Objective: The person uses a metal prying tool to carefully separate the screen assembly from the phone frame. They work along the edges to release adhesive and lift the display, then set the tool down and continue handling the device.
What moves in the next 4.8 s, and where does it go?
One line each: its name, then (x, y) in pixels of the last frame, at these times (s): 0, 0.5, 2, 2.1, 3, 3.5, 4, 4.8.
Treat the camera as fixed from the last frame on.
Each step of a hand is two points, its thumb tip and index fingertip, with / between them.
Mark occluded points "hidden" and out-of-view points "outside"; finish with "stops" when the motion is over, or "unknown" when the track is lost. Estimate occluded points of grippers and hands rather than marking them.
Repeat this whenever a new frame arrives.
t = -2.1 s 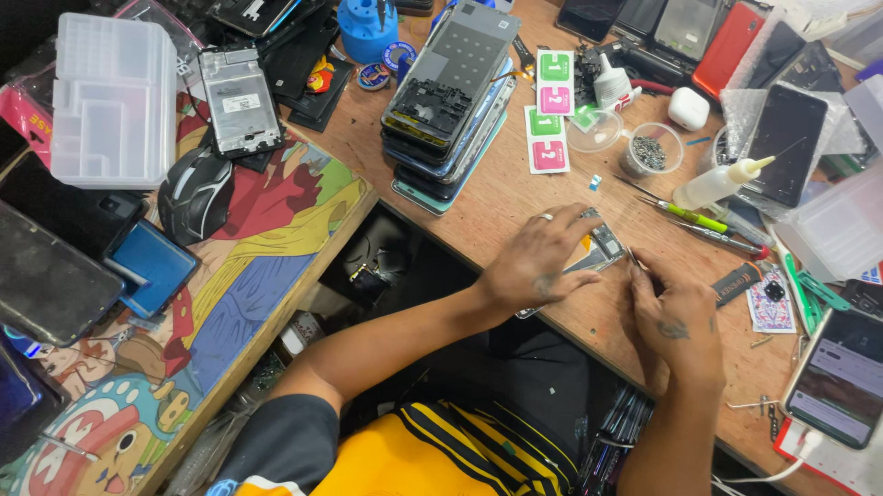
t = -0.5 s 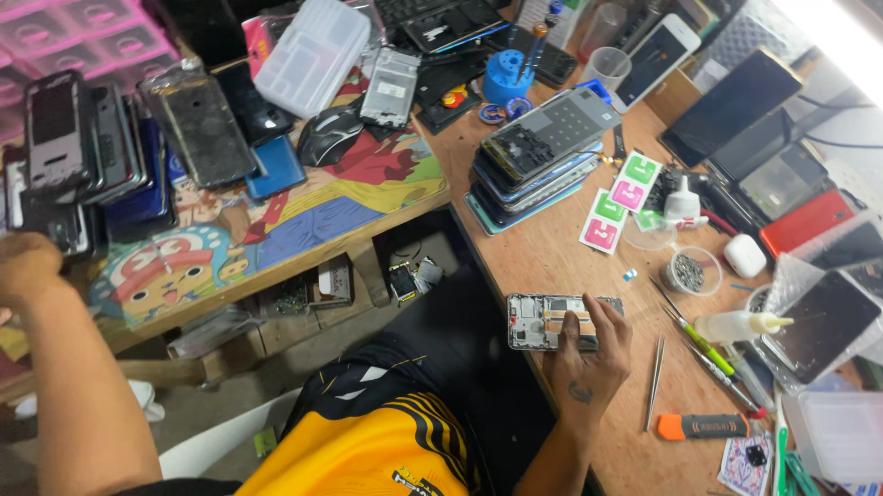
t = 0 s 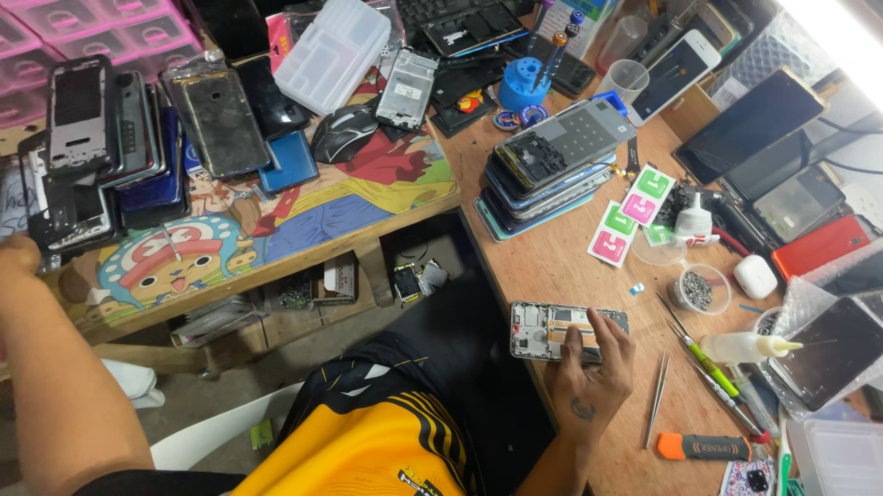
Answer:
opened phone frame with orange flex cable: (567, 333) (573, 341) (597, 347) (596, 343) (611, 357) (614, 363) (611, 361) (616, 356)
left hand: (14, 216)/(13, 227) (153, 130)/(148, 137) (569, 315)/(567, 309) (565, 313)/(564, 307) (606, 327)/(603, 321) (633, 333)/(625, 325) (617, 339)/(644, 322) (620, 324)/(619, 323)
right hand: (573, 330)/(592, 310) (593, 347)/(613, 328) (447, 391)/(437, 340) (400, 410)/(376, 343) (672, 401)/(705, 391) (646, 377)/(684, 370) (639, 375)/(686, 368) (645, 368)/(674, 366)

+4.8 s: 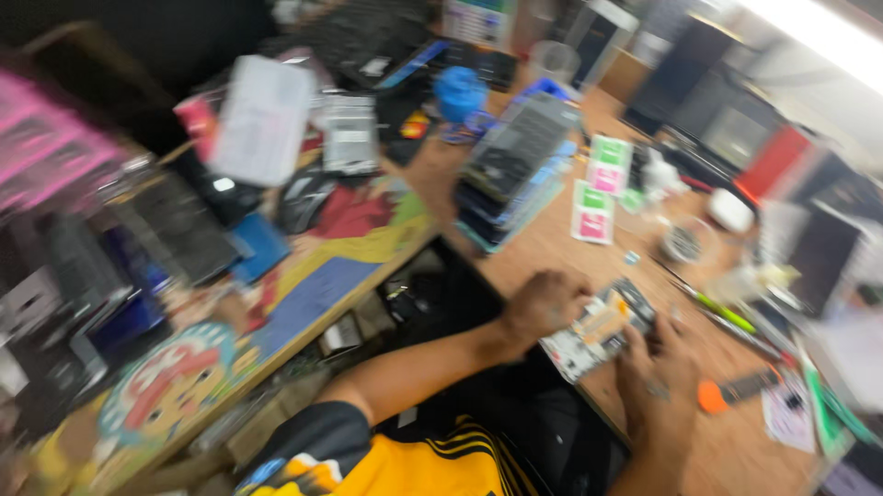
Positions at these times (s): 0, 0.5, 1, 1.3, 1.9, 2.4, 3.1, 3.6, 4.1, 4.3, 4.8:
opened phone frame with orange flex cable: (599, 329) (579, 338) (544, 335) (545, 333) (548, 329) (561, 341) (574, 345) (570, 345) (582, 350) stops
thin metal prying tool: hidden hidden hidden hidden hidden hidden (667, 345) (626, 350) (617, 332) (619, 332) (637, 330)
left hand: (591, 299)/(589, 296) (540, 304)/(542, 296) (540, 309)/(542, 300) (536, 314)/(543, 297) (545, 316)/(545, 296) (558, 313)/(557, 302) (611, 320)/(617, 298) (609, 314)/(615, 297) (606, 309)/(613, 292) stops
right hand: (628, 332)/(653, 318) (610, 332)/(649, 324) (571, 336)/(602, 319) (565, 328)/(596, 311) (578, 332)/(608, 308) (627, 357)/(652, 336) (658, 363)/(668, 352) (622, 354)/(630, 336) (617, 341)/(623, 324) (618, 337)/(622, 319) (638, 342)/(630, 315)

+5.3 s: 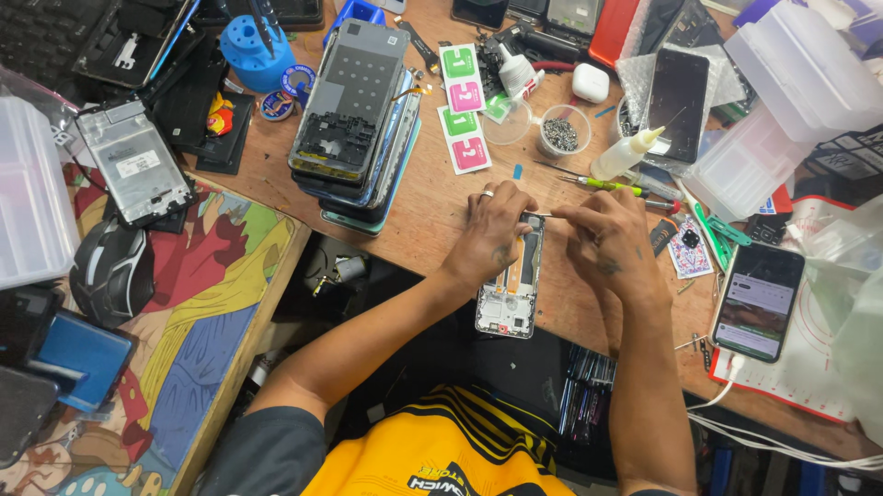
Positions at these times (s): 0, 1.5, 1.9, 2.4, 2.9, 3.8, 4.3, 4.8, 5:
thin metal prying tool: (555, 216) (555, 216) (560, 222) (561, 224) (557, 230) (563, 232) (563, 231) (552, 237) (550, 237)
right hand: (576, 229)/(559, 213) (571, 230)/(559, 213) (563, 236)/(561, 218) (575, 236)/(564, 219) (569, 245)/(555, 226) (563, 236)/(560, 222) (568, 234)/(563, 223) (557, 244)/(550, 232) (549, 243)/(547, 236)

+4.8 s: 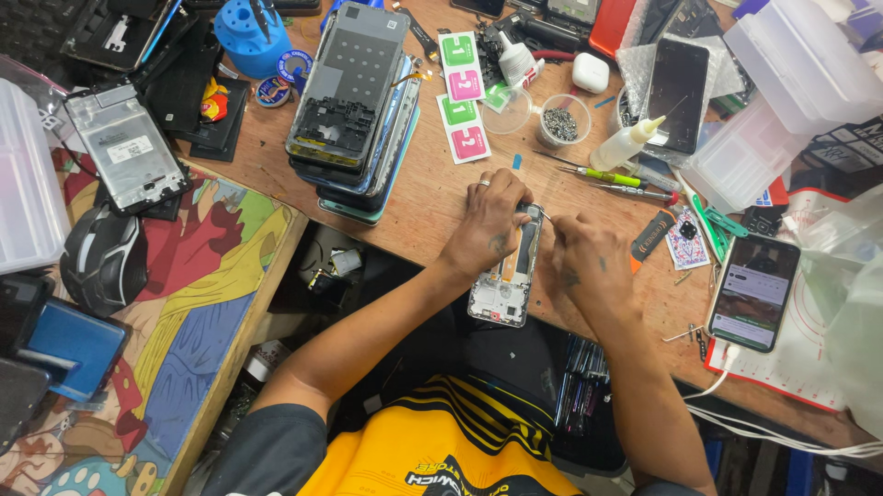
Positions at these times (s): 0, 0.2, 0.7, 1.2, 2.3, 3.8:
right hand: (560, 235)/(552, 223) (552, 234)/(549, 226) (544, 232)/(544, 214) (545, 222)/(547, 205) (544, 231)/(541, 218) (563, 227)/(558, 212)

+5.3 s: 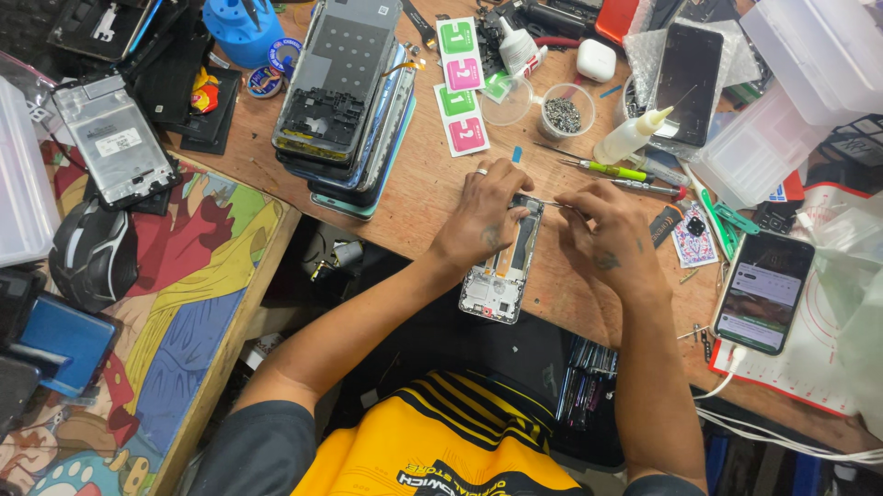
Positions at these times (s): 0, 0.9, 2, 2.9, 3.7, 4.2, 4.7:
opened phone frame with orange flex cable: (502, 259) (479, 220) stops
thin metal prying tool: (560, 205) (566, 240) (556, 240) (565, 231) (566, 243) stops
left hand: (524, 214)/(527, 189) (537, 236)/(522, 176) stops
right hand: (565, 213)/(560, 198) (561, 244)/(560, 226) (548, 241)/(548, 230) (559, 231)/(555, 216) (557, 246)/(559, 230) (552, 238)/(551, 228) (550, 237)/(548, 226)

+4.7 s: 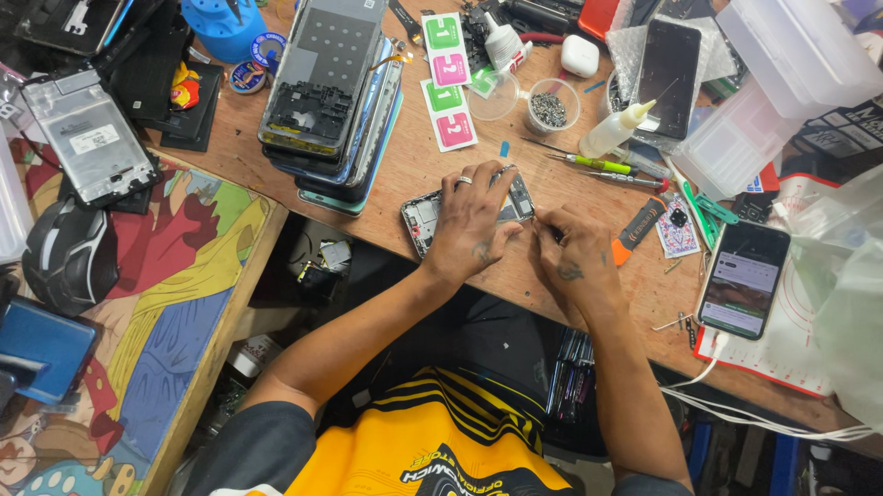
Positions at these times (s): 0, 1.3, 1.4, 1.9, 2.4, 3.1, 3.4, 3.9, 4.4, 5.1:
thin metal prying tool: (550, 229) (557, 217) (557, 219) (569, 244) (565, 227) (550, 234) (550, 228) (546, 220) (555, 234) (550, 225)
left hand: (520, 227)/(512, 169) (530, 222)/(526, 173) (541, 216)/(543, 186) (540, 186)/(538, 190) (544, 237)/(539, 192) (527, 223)/(515, 161) stops
right hand: (539, 224)/(537, 214) (562, 222)/(560, 213) (561, 224)/(559, 214) (576, 255)/(565, 250) (569, 242)/(574, 221) (547, 237)/(545, 217) (548, 238)/(544, 217) (543, 226)/(541, 203) (548, 242)/(546, 215) (551, 237)/(544, 211)

